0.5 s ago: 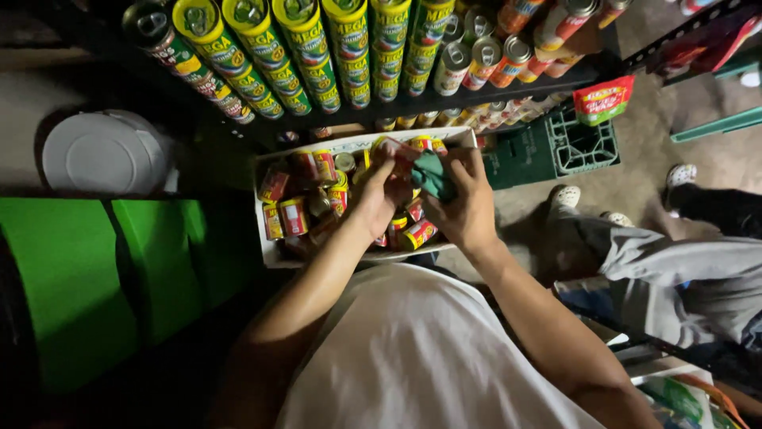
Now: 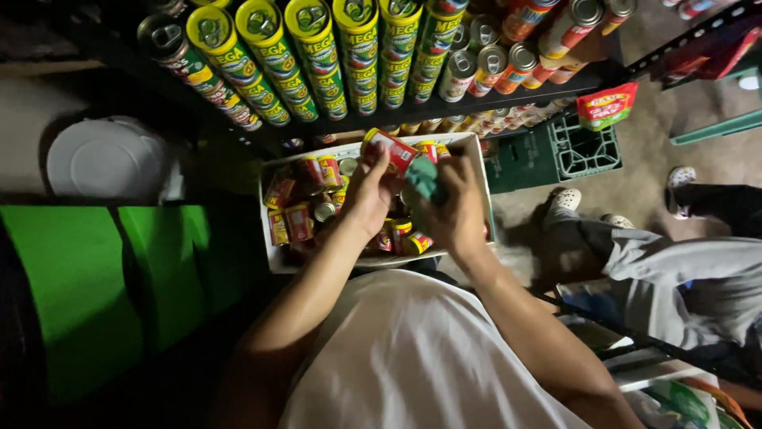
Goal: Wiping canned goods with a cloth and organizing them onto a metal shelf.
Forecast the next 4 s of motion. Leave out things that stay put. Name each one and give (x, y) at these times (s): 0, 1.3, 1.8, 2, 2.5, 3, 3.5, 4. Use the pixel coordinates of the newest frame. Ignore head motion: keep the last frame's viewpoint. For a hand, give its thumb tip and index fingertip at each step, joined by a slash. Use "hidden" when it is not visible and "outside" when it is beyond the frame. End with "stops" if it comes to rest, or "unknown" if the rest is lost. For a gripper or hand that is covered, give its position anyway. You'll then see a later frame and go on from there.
red and yellow can: (391, 150) (398, 177) (406, 171) (385, 159) (378, 143) outside outside outside
green cloth: (425, 179) (418, 189) (427, 202) (443, 182) (428, 191) stops
left hand: (383, 144)/(386, 144) (414, 186)/(421, 156) (401, 176)/(423, 149) (408, 174)/(378, 133) (371, 152)/(363, 121) outside unknown
right hand: (416, 202)/(430, 185) (416, 211)/(420, 175) (415, 208)/(420, 182) (427, 194)/(451, 165) (405, 182)/(409, 137) (341, 2)/outside outside outside

